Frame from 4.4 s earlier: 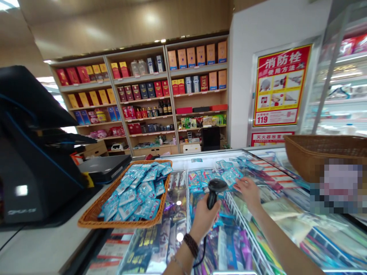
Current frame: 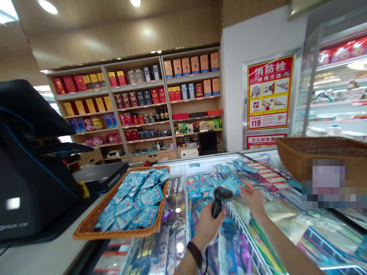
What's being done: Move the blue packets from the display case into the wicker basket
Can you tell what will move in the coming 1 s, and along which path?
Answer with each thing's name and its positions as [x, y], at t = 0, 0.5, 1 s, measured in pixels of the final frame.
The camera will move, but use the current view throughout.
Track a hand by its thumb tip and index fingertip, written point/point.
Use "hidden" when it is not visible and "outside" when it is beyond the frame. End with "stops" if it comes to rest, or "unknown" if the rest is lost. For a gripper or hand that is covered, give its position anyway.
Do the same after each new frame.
small blue packet: hidden [226, 183] [164, 181]

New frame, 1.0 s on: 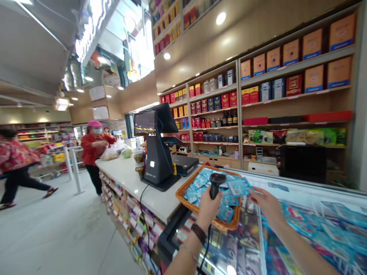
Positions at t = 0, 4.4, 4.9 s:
black handheld barcode scanner: [216, 184] [190, 179] [204, 182]
left hand: [225, 190]/[218, 195] [200, 181]/[193, 188] [214, 185]/[206, 193]

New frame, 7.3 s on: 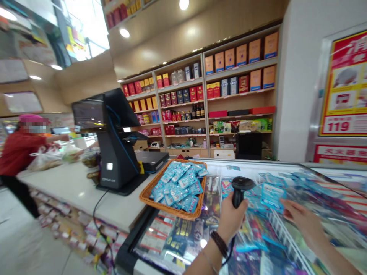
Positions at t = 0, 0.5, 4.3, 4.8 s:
black handheld barcode scanner: [240, 190] [165, 175] [247, 201] [216, 182]
small blue packet: [273, 196] [208, 171] hidden hidden
left hand: [253, 196]/[241, 202] [175, 177]/[167, 186] [262, 209]/[248, 213] [226, 191]/[218, 193]
right hand: [277, 199]/[282, 202] [209, 168]/[213, 175] [272, 196]/[275, 201] unknown

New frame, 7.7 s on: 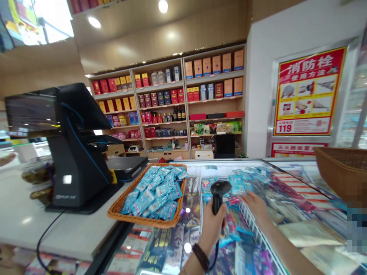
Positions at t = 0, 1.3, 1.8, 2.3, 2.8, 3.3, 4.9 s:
black handheld barcode scanner: [218, 194] [230, 205] [213, 193] [153, 187] [132, 202] [199, 192] [214, 198]
small blue packet: hidden [239, 187] [237, 187] [188, 175] [183, 175] hidden hidden
left hand: [230, 199]/[221, 208] [242, 210]/[232, 216] [225, 197]/[215, 204] [163, 188]/[154, 200] [142, 202]/[135, 217] [208, 195]/[202, 206] [226, 202]/[216, 212]

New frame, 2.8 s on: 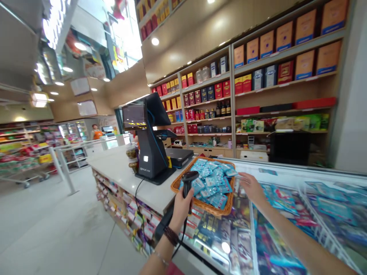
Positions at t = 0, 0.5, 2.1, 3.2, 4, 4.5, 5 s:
black handheld barcode scanner: [188, 183] [255, 191] [275, 204] [280, 209] [290, 222] [286, 218] [215, 177]
small blue packet: hidden hidden hidden [323, 211] [317, 210] [317, 211] [276, 187]
left hand: [197, 184]/[190, 195] [268, 197]/[257, 207] [295, 213]/[277, 221] [303, 220]/[283, 224] [307, 236]/[289, 237] [305, 232]/[287, 232] [226, 181]/[218, 190]
right hand: [235, 178]/[237, 175] outside [326, 209]/[343, 215] [335, 203]/[348, 210] [327, 208]/[340, 215] [333, 206]/[348, 217] [285, 187]/[290, 188]

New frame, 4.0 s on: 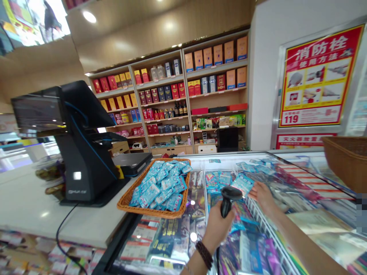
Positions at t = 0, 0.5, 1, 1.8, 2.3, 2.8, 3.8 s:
black handheld barcode scanner: [229, 200] [226, 198] [170, 179] [159, 179] [214, 180] [227, 188] [227, 189]
small blue packet: [243, 183] [243, 184] [220, 173] hidden hidden hidden hidden
left hand: [238, 207]/[229, 212] [237, 205]/[228, 210] [180, 181]/[173, 192] [168, 181]/[161, 192] [225, 182]/[217, 193] [240, 192]/[229, 200] [240, 194]/[229, 202]
right hand: [247, 181]/[253, 183] [250, 178]/[257, 183] [225, 172]/[228, 172] [213, 173]/[215, 174] [241, 196]/[243, 185] unknown

